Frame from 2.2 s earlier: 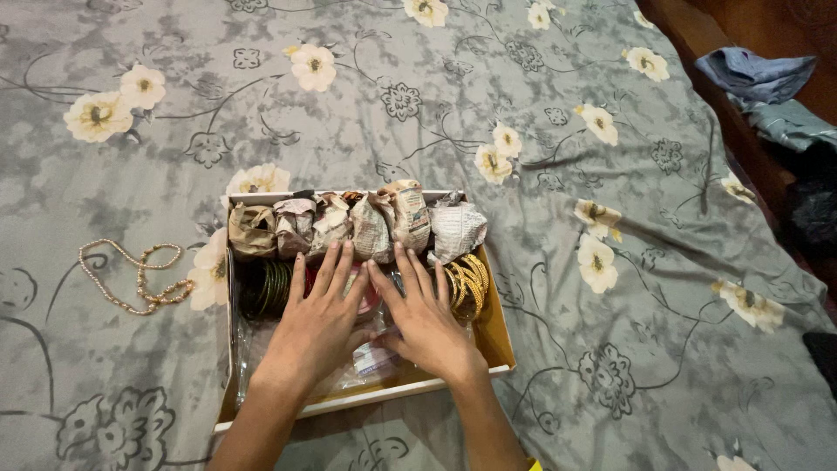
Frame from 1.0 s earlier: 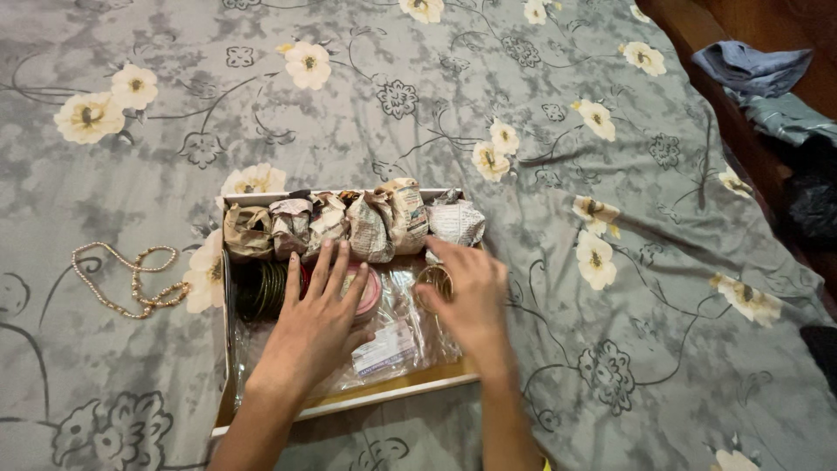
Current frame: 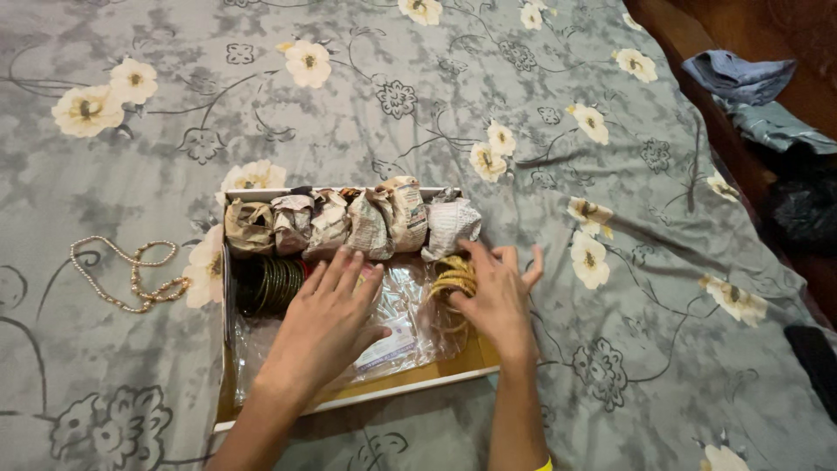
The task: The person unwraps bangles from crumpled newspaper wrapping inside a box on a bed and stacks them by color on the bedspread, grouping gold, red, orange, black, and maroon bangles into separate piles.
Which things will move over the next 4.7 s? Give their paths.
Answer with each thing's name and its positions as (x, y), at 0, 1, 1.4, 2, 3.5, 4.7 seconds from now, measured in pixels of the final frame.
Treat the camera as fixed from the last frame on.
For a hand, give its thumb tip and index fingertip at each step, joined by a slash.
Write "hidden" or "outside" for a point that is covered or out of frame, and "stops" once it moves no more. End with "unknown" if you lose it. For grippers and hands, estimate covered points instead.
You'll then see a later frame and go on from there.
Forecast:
gold bangles: (452, 283) (351, 263) (327, 250) (358, 231) (348, 245) (351, 243)
left hand: (390, 329)/(377, 261) (379, 266)/(357, 214) (381, 281)/(355, 222) (378, 290)/(355, 225) (386, 314)/(368, 247) (366, 297)/(373, 239)
right hand: (452, 298)/(462, 243) (406, 267)/(430, 201) (383, 260)/(385, 212) (395, 275)/(406, 211) (403, 284)/(393, 258) (382, 282)/(381, 255)

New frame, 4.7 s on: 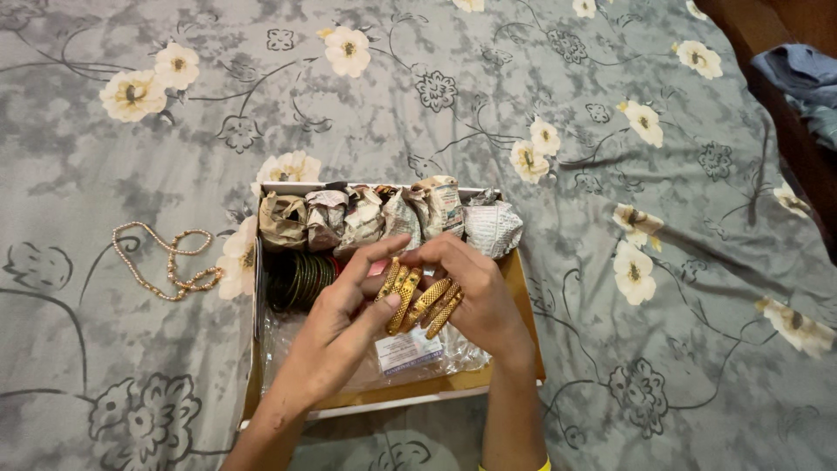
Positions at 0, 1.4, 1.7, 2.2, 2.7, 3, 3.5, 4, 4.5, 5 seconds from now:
gold bangles: (418, 298) (431, 300) (422, 316) (409, 283) (405, 287) (409, 300) (409, 291) (366, 274) (372, 271) (382, 289)
left hand: (395, 299)/(406, 239) (370, 274)/(348, 193) (404, 330)/(394, 231) (376, 274)/(382, 227) (371, 263)/(407, 237) (387, 285)/(427, 274) (418, 304)/(429, 293) (383, 269)/(391, 240) (367, 308)/(409, 253) (412, 314)/(393, 309)
right hand: (412, 283)/(413, 256) (419, 323)/(416, 267) (416, 328)/(406, 292) (447, 294)/(449, 254) (425, 329)/(436, 262) (383, 353)/(384, 246) (388, 350)/(390, 249) (395, 284)/(377, 231) (425, 320)/(427, 297) (423, 335)/(422, 290)

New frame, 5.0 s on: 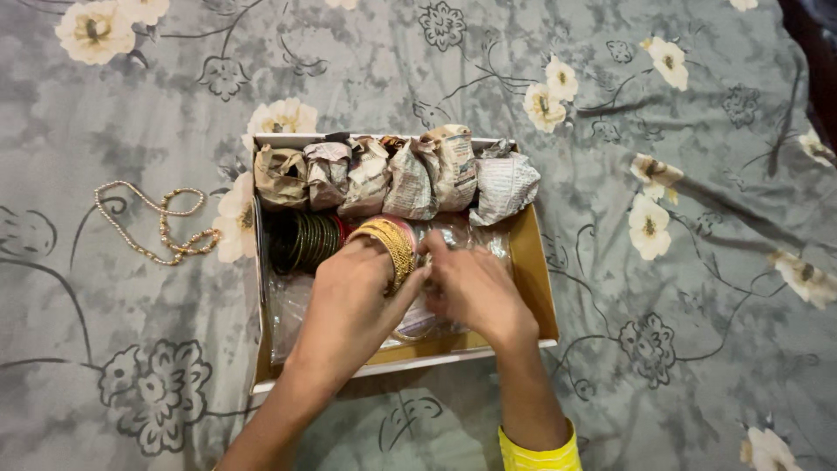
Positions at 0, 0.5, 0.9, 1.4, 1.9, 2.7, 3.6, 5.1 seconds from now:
gold bangles: (388, 249) (408, 257) (390, 238) (456, 248) (453, 255) (461, 282) (445, 266) (415, 232)
left hand: (422, 274)/(401, 270) (421, 260)/(441, 260) (410, 252)/(432, 244) (412, 237)/(445, 232) (411, 238)/(448, 239) (415, 262)/(452, 268) (448, 290)/(455, 277) (390, 242)/(411, 217)
right hand: (430, 293)/(429, 248) (385, 332)/(381, 281) (418, 313)/(422, 283) (476, 249)/(490, 200) (482, 244)/(471, 216) (453, 343)/(438, 236) (437, 311)/(441, 233) (464, 224)/(433, 195)

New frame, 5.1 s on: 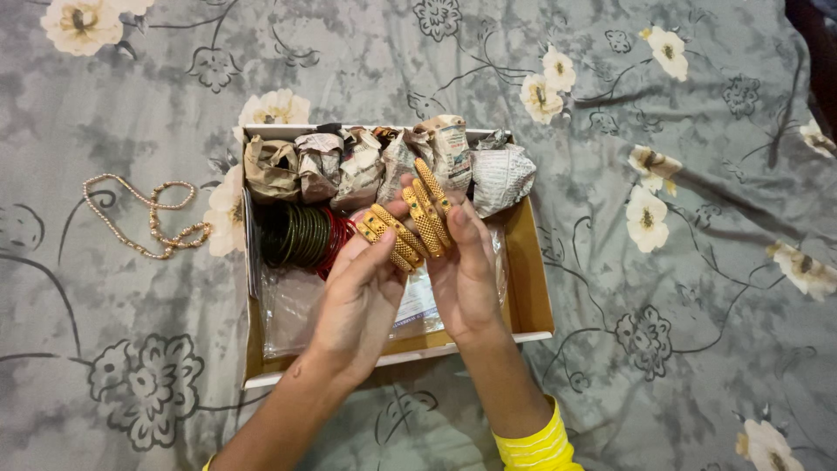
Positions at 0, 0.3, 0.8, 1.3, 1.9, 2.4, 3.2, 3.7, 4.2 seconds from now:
gold bangles: (409, 225) (412, 230) (429, 263) (424, 252) (424, 247) (440, 250) (447, 281) (434, 282) (435, 268)
left hand: (384, 235)/(405, 211) (383, 235)/(406, 213) (427, 261)/(452, 270) (409, 247)/(434, 263) (425, 256)/(435, 237) (404, 235)/(444, 236) (395, 250)/(441, 259) (386, 260)/(410, 266) (407, 269)/(420, 262)
right hand: (459, 217)/(428, 188) (484, 202)/(465, 187) (470, 270)/(445, 218) (477, 264)/(467, 232) (476, 258)/(448, 240) (478, 227)/(474, 201) (444, 343)/(427, 239) (413, 340)/(417, 225) (413, 313)/(419, 225)

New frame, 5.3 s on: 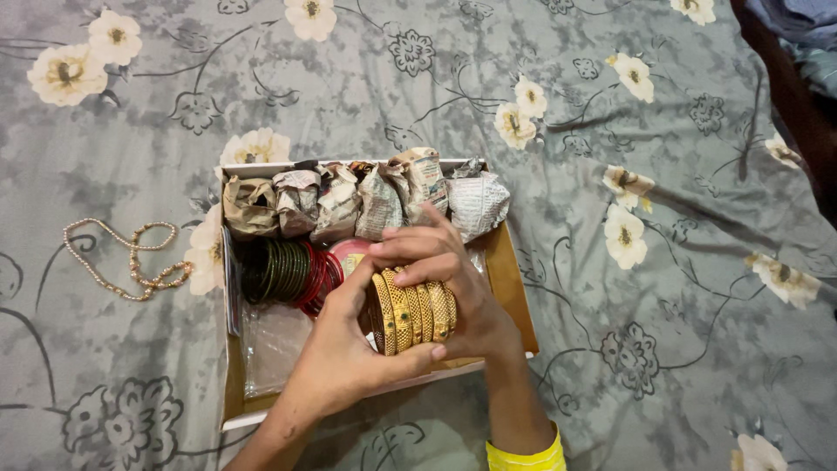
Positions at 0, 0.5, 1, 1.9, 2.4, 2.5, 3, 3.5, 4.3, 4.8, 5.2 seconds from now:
gold bangles: (411, 310) (408, 319) (409, 318) (401, 313) (398, 313) (401, 309) (391, 291) (367, 296) (172, 189) (123, 188) (179, 249)
left hand: (439, 352)/(411, 261) (437, 371)/(411, 262) (442, 367)/(405, 266) (433, 348)/(393, 270) (421, 357)/(409, 275) (411, 353)/(390, 240) (423, 323)/(380, 222) (420, 335)/(367, 208) (233, 185)/(150, 143) (199, 176)/(116, 153) (232, 234)/(159, 223)
right hand: (415, 351)/(401, 274) (394, 346)/(401, 285) (399, 351)/(397, 287) (382, 317)/(388, 264) (387, 351)/(385, 289) (385, 348)/(388, 281) (377, 347)/(392, 257) (383, 347)/(429, 232) (405, 312)/(452, 197) (397, 283)/(417, 218) (395, 264)/(399, 236)

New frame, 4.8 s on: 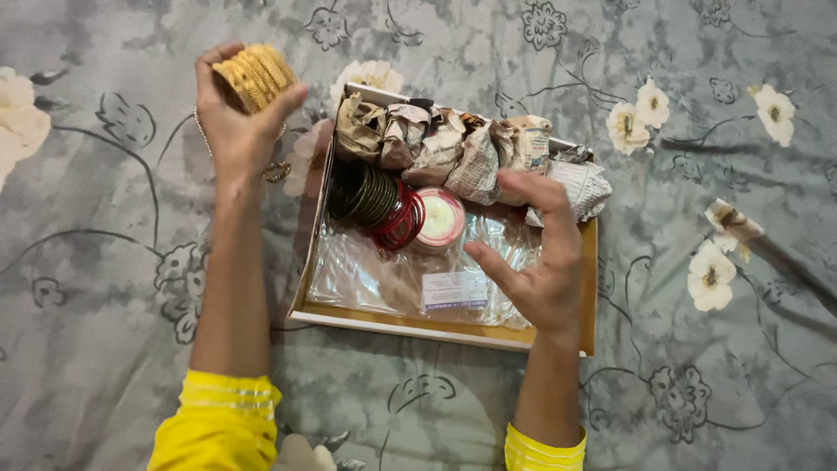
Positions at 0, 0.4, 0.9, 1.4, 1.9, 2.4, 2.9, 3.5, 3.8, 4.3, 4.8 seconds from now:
gold bangles: (255, 79) (285, 150) (293, 148) (269, 158) stops
dark green bangles: (364, 196) (364, 196) (364, 196) (364, 196) (380, 195) (365, 182) (366, 189) (373, 196) (362, 175) (271, 119) (112, 141)
red bangles: (400, 218) (400, 218) (400, 218) (400, 218) (410, 222) (408, 203) (413, 205) (419, 222) (414, 223) stops
left hand: (310, 94)/(246, 53) (320, 158)/(264, 127) (328, 179)/(267, 113) (386, 218)/(366, 135) (395, 228)/(383, 137) (396, 220)/(386, 138) (399, 227)/(393, 149) (405, 236)/(396, 154) (383, 212)/(365, 142) (258, 143)/(270, 110) (161, 167)/(111, 125)
right hand: (465, 246)/(507, 188) (467, 228)/(481, 202) (465, 234)/(480, 206) (453, 252)/(462, 202) (421, 232)/(440, 174) (413, 216)/(435, 170) (420, 221)/(442, 178) (426, 230)/(447, 192) (433, 226)/(445, 195) (442, 228)/(437, 198) (445, 230)/(440, 201)

